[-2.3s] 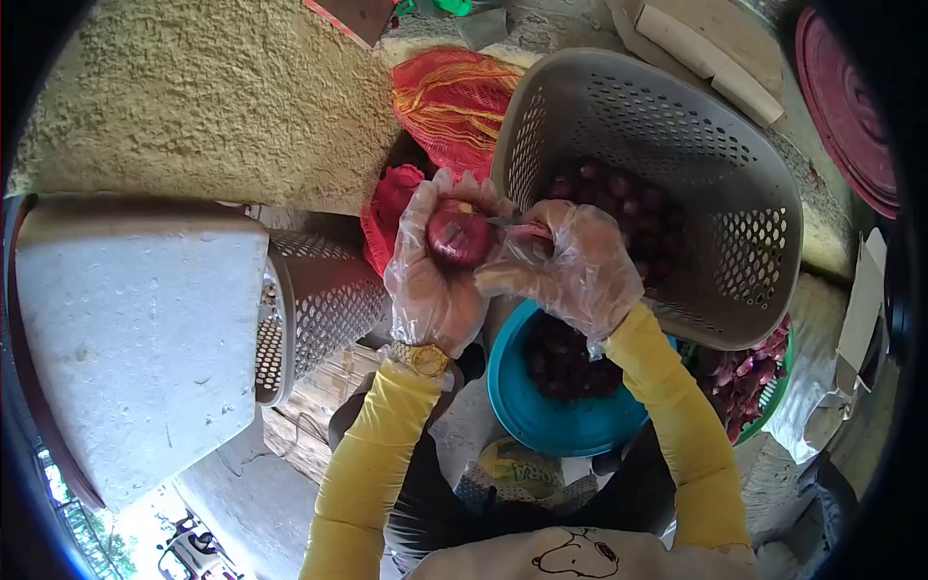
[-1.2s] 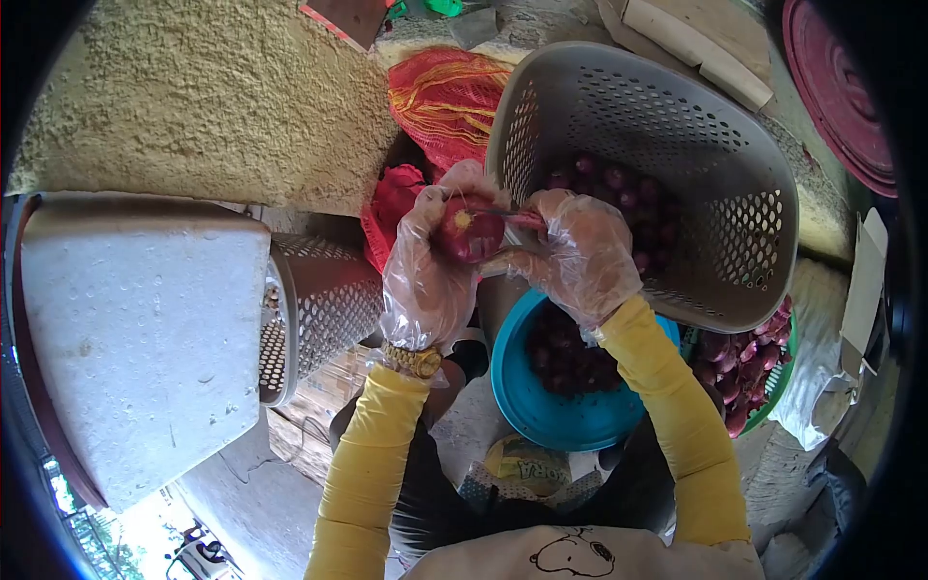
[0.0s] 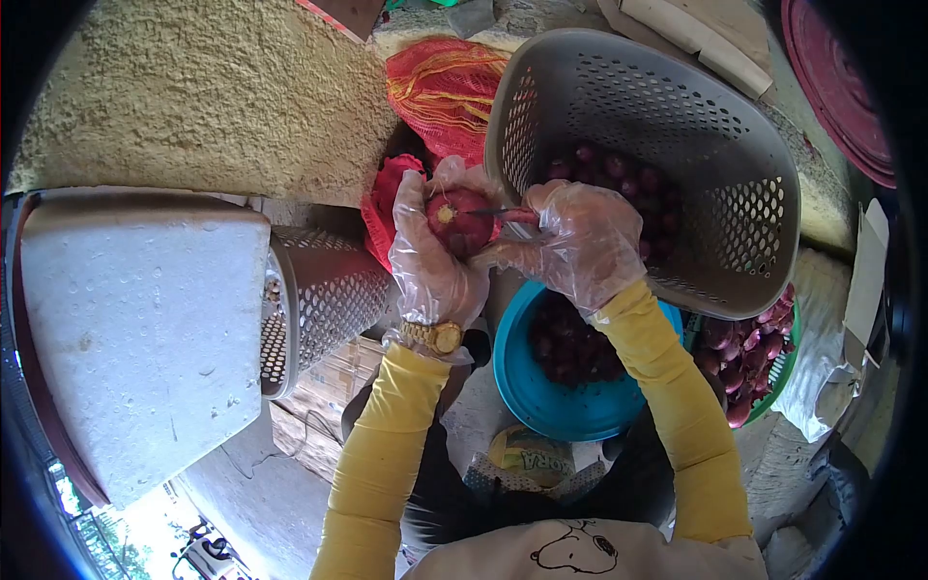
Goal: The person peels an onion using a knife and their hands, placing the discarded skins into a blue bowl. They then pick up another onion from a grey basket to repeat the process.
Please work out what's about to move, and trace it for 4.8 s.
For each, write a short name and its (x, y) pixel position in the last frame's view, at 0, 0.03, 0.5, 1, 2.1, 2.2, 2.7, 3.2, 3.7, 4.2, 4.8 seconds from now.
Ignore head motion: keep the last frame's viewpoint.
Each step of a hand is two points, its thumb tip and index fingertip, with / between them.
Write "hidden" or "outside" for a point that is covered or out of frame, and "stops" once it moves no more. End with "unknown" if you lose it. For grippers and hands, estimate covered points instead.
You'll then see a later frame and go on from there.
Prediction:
large red onion: (461, 220) (461, 221) (471, 206) (467, 209) (481, 216) (481, 213) (492, 209) (486, 218) (483, 217) (487, 224) (494, 218)
small red-handled knife: (503, 213) (503, 213) (517, 202) (506, 212) (527, 213) (527, 210) (535, 207) (534, 214) (541, 212) (550, 216) (558, 206)
left hand: (400, 179)/(449, 172) (399, 181)/(447, 172) (413, 176)/(451, 155) (429, 175)/(461, 161) (455, 184)/(492, 178) (507, 202)/(492, 180) (450, 172)/(489, 164) (517, 203)/(482, 178) (458, 178)/(488, 169) (476, 183)/(495, 172) (468, 172)/(502, 162)
right hand: (494, 263)/(538, 210) (494, 262)/(539, 211) (499, 249)/(555, 208) (497, 250)/(538, 209) (505, 250)/(568, 209) (508, 256)/(566, 210) (514, 245)/(568, 204) (518, 258)/(561, 209) (520, 246)/(580, 207) (527, 250)/(579, 210) (536, 240)/(587, 199)

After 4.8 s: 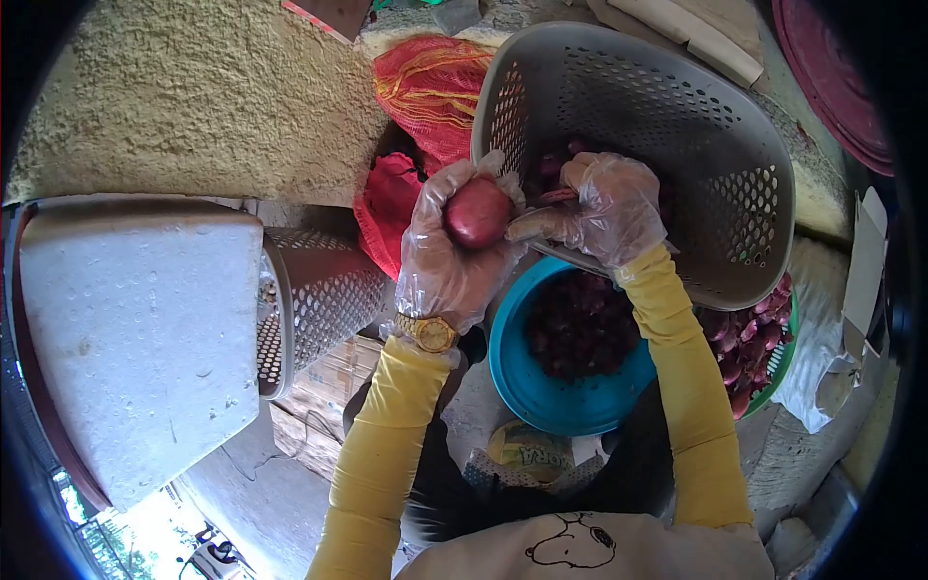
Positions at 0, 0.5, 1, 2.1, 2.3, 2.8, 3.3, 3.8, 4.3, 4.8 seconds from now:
large red onion: (478, 213) (473, 213) (584, 206) (642, 291) (642, 352) (674, 303) (663, 275) (663, 328) (657, 325) (655, 335)
small red-handled knife: (544, 199) (563, 180) (684, 215) (726, 343) (698, 405) (715, 337) (720, 301) (707, 320) (700, 322) (697, 334)
left hand: (451, 168)/(485, 157) (447, 165)/(477, 162) (567, 144)/(587, 145) (616, 230)/(661, 237) (636, 316)/(661, 293) (659, 259)/(691, 254) (637, 226)/(684, 241) (692, 263)/(676, 274) (689, 264)/(672, 278) (686, 310)/(678, 269)
right hand: (522, 233)/(573, 191) (533, 228)/(585, 194) (667, 248)/(678, 232) (693, 386)/(717, 340) (668, 441)/(689, 399) (684, 375)/(707, 312) (688, 330)/(715, 310) (672, 364)/(716, 311) (667, 365)/(710, 311) (671, 372)/(695, 328)

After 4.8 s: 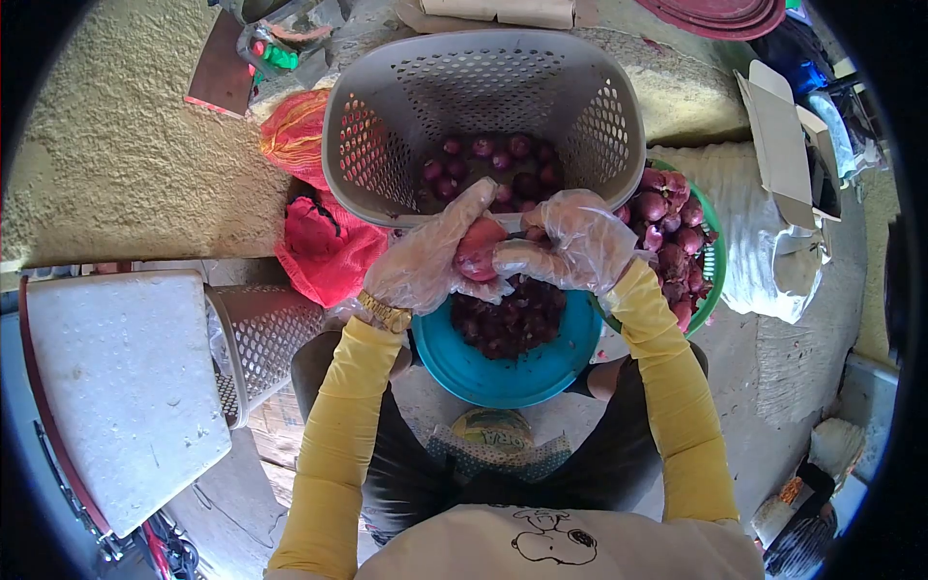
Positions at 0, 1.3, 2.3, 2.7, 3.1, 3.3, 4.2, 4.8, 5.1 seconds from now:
large red onion: (480, 249) (483, 237) (472, 218) (481, 225) (486, 226) (485, 226) (487, 216) (478, 213) (494, 218)
small red-handled knife: (525, 235) (521, 231) (517, 256) (517, 225) (519, 227) (519, 227) (519, 260) (528, 237) (528, 224)
left hand: (483, 212)/(490, 191) (483, 233)/(494, 194) (455, 180)/(475, 179) (455, 181)/(494, 191) (480, 221)/(496, 187) (463, 193)/(486, 186) (467, 180)/(492, 187) (450, 176)/(489, 187) (467, 180)/(509, 194)
right hand: (500, 273)/(534, 235) (500, 265)/(520, 227) (501, 324)/(522, 266) (498, 267)/(534, 220) (495, 270)/(531, 223) (497, 269)/(533, 224) (497, 293)/(527, 248) (495, 286)/(529, 238) (501, 259)/(543, 219)

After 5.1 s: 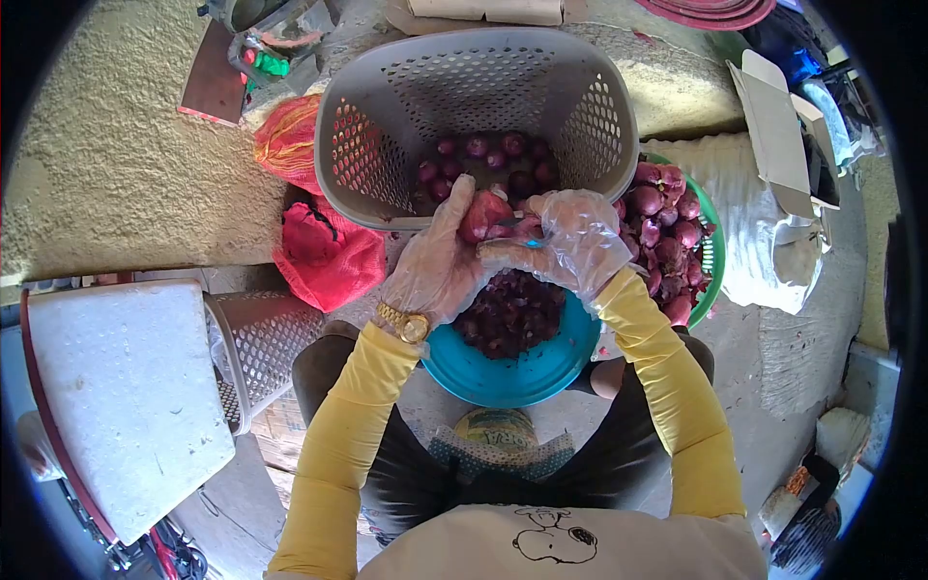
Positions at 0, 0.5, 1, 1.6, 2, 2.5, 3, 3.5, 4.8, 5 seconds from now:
large red onion: (486, 217) (472, 213) (457, 214) (475, 217) (474, 217) (475, 216) (485, 216) (466, 205) (479, 216) (482, 218)
small red-handled knife: (521, 222) (509, 267) (510, 261) (516, 213) (516, 213) (515, 216) (530, 208) (513, 271) (530, 208) (527, 209)
left hand: (457, 181)/(500, 193) (437, 178)/(475, 182) (432, 177)/(463, 170) (471, 196)/(494, 185) (459, 188)/(487, 181) (455, 180)/(484, 176) (459, 180)/(492, 169) (432, 167)/(460, 164) (450, 174)/(490, 173) (452, 180)/(490, 173)
right hand: (494, 258)/(536, 217) (486, 299)/(515, 257) (491, 311)/(523, 264) (477, 256)/(517, 225) (476, 248)/(518, 233) (476, 243)/(516, 237) (494, 220)/(517, 237) (498, 305)/(534, 282) (487, 246)/(531, 230) (484, 248)/(526, 226)

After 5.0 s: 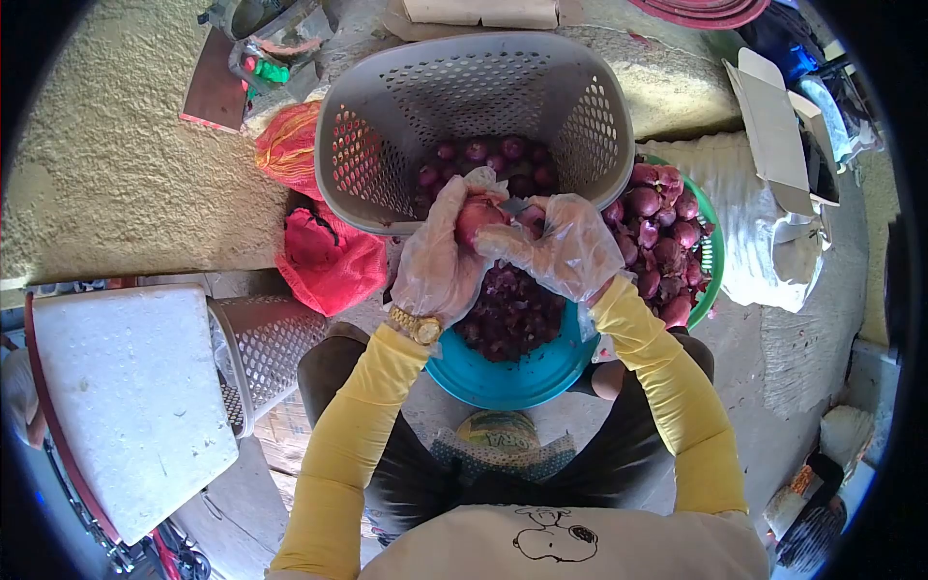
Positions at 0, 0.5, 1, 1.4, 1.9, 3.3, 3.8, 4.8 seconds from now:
right hand: (480, 251)/(522, 229) (475, 247)/(509, 241) (487, 227)/(517, 261) (485, 238)/(507, 227) (485, 238)/(500, 219) (490, 237)/(530, 220) (498, 227)/(509, 223) (486, 255)/(535, 203)

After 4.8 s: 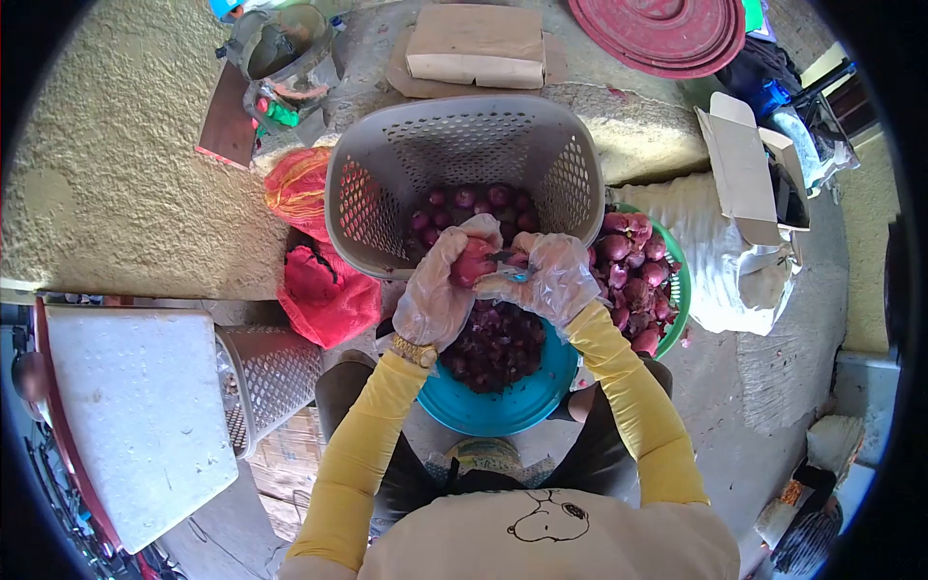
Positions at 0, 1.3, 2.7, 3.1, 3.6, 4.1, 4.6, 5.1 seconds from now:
large red onion: (471, 262) (475, 259) (487, 423) (470, 468) (506, 454) (495, 375) (492, 320) (492, 314)
small red-handled knife: (506, 257) (504, 275) (528, 400) (511, 451) (545, 432) (540, 363) (533, 333) (526, 307)
left hand: (454, 238)/(487, 232) (457, 229)/(484, 227) (456, 407)/(494, 378) (430, 452)/(474, 439) (494, 447)/(512, 423) (463, 355)/(505, 342) (457, 292)/(501, 283) (452, 285)/(501, 275)
right hand: (476, 301)/(517, 258) (477, 292)/(506, 275) (499, 432)/(522, 404) (480, 478)/(499, 447) (505, 472)/(543, 419) (506, 392)/(541, 359) (503, 342)/(517, 317) (498, 338)/(539, 301)

